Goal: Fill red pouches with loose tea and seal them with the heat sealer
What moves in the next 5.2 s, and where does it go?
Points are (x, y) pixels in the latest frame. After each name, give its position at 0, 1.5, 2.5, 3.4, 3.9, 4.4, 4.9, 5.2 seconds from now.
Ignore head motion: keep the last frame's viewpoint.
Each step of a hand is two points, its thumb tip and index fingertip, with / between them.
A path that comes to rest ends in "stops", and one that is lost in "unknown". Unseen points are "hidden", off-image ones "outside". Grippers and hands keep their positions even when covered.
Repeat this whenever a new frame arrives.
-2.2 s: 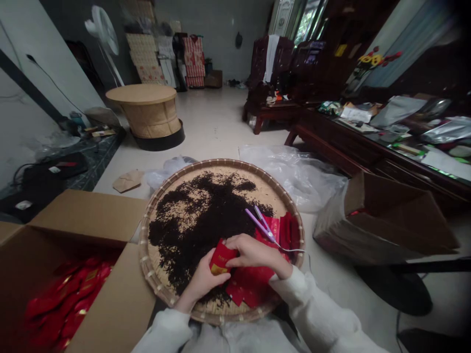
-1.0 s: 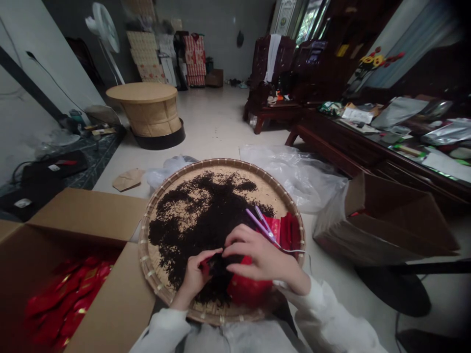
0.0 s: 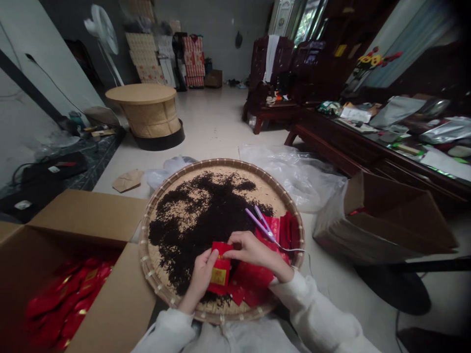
purple heat sealer: (263, 227) (257, 219) hidden hidden (225, 251) stops
red pouch with gold label: (220, 268) (218, 268) (222, 278) (221, 275) (220, 274) (218, 278) stops
left hand: (217, 249)/(224, 254) (228, 259)/(227, 253) (233, 268)/(230, 260) (229, 264)/(225, 256) (226, 261)/(224, 253) (217, 249)/(221, 249) stops
right hand: (222, 255)/(228, 253) (254, 221)/(256, 211) unknown

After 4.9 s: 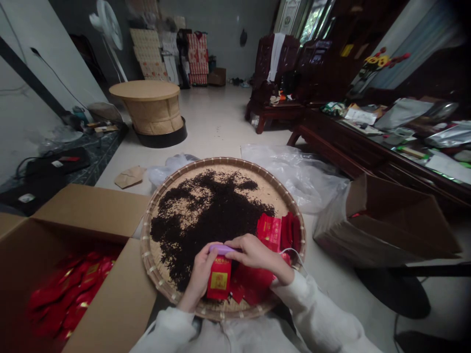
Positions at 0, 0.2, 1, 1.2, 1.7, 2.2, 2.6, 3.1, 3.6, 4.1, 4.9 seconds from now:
purple heat sealer: (225, 250) (225, 250) (226, 250) (225, 248) (252, 230) (257, 236) stops
red pouch with gold label: (219, 276) (219, 276) (220, 276) (220, 274) (222, 269) (226, 274) (92, 255) hidden hidden hidden hidden
red pouch with gold label: hidden hidden hidden hidden hidden hidden (238, 282) (236, 283) (228, 268) (229, 274) (229, 273)
left hand: (218, 247)/(223, 247) (219, 247)/(222, 247) (219, 247)/(222, 248) (221, 248)/(223, 244) (227, 251)/(224, 254) (229, 260)/(235, 260) (94, 281)/(130, 229) (233, 270)/(234, 258) (230, 263)/(225, 262) (230, 263)/(228, 263) (224, 266)/(229, 270)
right hand: (223, 255)/(223, 256) (222, 255)/(223, 255) (223, 255)/(224, 257) (224, 253)/(223, 253) (240, 233)/(241, 224) (224, 244)/(227, 252) (249, 267)/(244, 253) (252, 264)/(243, 264) (238, 252)/(230, 235) (232, 256)/(232, 258) (222, 283)/(226, 286)

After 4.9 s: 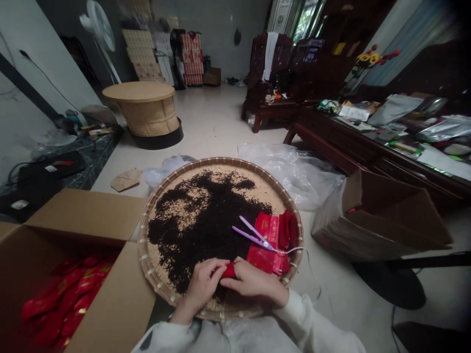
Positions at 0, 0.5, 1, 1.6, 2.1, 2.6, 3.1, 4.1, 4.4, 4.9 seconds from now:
red pouch with gold label: (228, 273) (225, 277) (226, 288) (202, 260) (194, 256) (196, 254) (203, 249) (205, 248) stops
handful of loose tea: hidden hidden hidden hidden hidden (213, 245) (214, 242) (216, 234) (207, 240) hidden
left hand: (223, 266)/(228, 270) (229, 290)/(231, 262) (227, 303)/(235, 268) (204, 265)/(201, 248) (197, 262)/(193, 245) (198, 259)/(195, 243) (205, 253)/(201, 239) (212, 248)/(204, 232) stops
right hand: (221, 283)/(225, 286) (226, 297)/(233, 300) (233, 305)/(232, 302) (226, 274)/(223, 238) (199, 260)/(192, 236) (203, 255)/(203, 249) unknown

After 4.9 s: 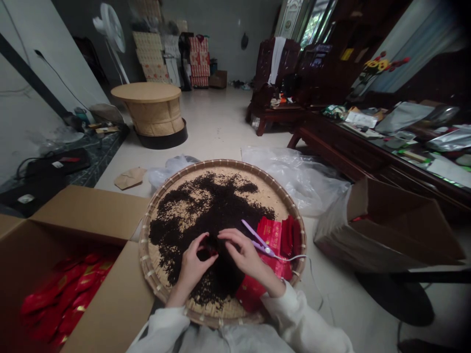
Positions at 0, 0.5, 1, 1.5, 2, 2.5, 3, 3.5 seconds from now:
purple heat sealer: (258, 240) (258, 240) (258, 240) (258, 240) (258, 240) (256, 238) (245, 234) (231, 252)
red pouch with gold label: (208, 250) (219, 257) (222, 263) (226, 259) (221, 267) (218, 264) (218, 266) (223, 276)
left hand: (214, 254)/(208, 234) (218, 255)/(217, 243) (225, 263)/(219, 254) (225, 273)/(226, 259) (223, 254)/(224, 256) (230, 263)/(225, 253) (230, 265)/(226, 257) (235, 269)/(230, 263)
right hand: (226, 244)/(216, 240) (220, 244)/(226, 250) (223, 240)/(225, 246) (231, 233)/(238, 247) (222, 252)/(231, 257) (236, 240)/(238, 228) (243, 240)/(241, 226) (228, 254)/(222, 250)

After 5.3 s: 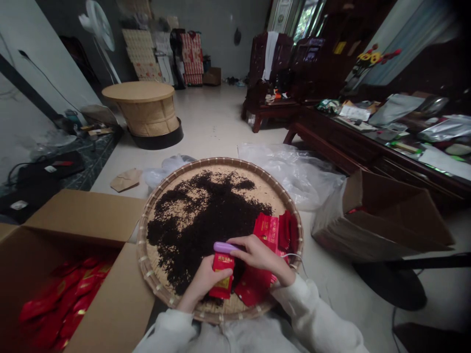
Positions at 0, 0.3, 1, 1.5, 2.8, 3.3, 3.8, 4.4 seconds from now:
purple heat sealer: (229, 248) (228, 248) (226, 250) (226, 248) (264, 228) stops
red pouch with gold label: (222, 275) (221, 275) (219, 278) (219, 276) (223, 257) (207, 241) hidden hidden
left hand: (233, 270)/(228, 262) (223, 251)/(224, 246) (219, 247)/(222, 247) (219, 246)/(223, 245) (229, 246)/(231, 244) (205, 229)/(210, 229) (170, 234)/(171, 230) (249, 306)/(247, 276)
right hand: (228, 252)/(222, 247) (226, 251)/(221, 249) (224, 253)/(222, 254) (224, 251)/(220, 249) (225, 231)/(226, 236) (239, 223)/(235, 231) (262, 268)/(254, 258) (255, 273)/(252, 263)

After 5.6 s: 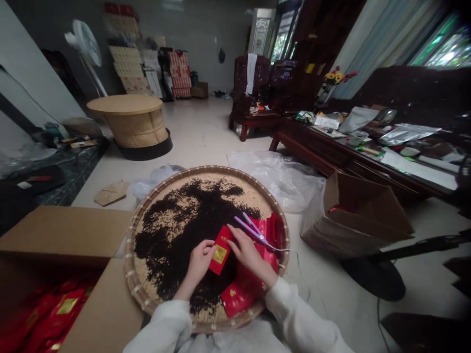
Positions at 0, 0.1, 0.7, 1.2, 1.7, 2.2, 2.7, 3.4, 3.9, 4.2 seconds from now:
red pouch with gold label: (220, 250) (215, 247) (211, 256) (208, 261) (216, 246) (213, 255) (209, 266) (183, 238) (186, 237) (200, 237)
handful of loose tea: hidden hidden hidden hidden hidden hidden hidden hidden (210, 232) (224, 225)
left hand: (219, 246)/(216, 246) (214, 242)/(211, 244) (212, 243)/(213, 246) (211, 241)/(212, 246) (214, 239)/(214, 243) (217, 249)/(220, 243) (213, 275)/(219, 252) (191, 239)/(181, 230) (193, 240)/(182, 230) (205, 242)/(197, 230)
right hand: (229, 241)/(224, 225) (223, 237)/(218, 225) (217, 245)/(219, 249) (218, 246)/(220, 249) (212, 255)/(217, 258) (213, 261)/(216, 267) (215, 270)/(211, 274) (196, 264)/(191, 232) (202, 238)/(203, 233) (225, 212)/(219, 217)

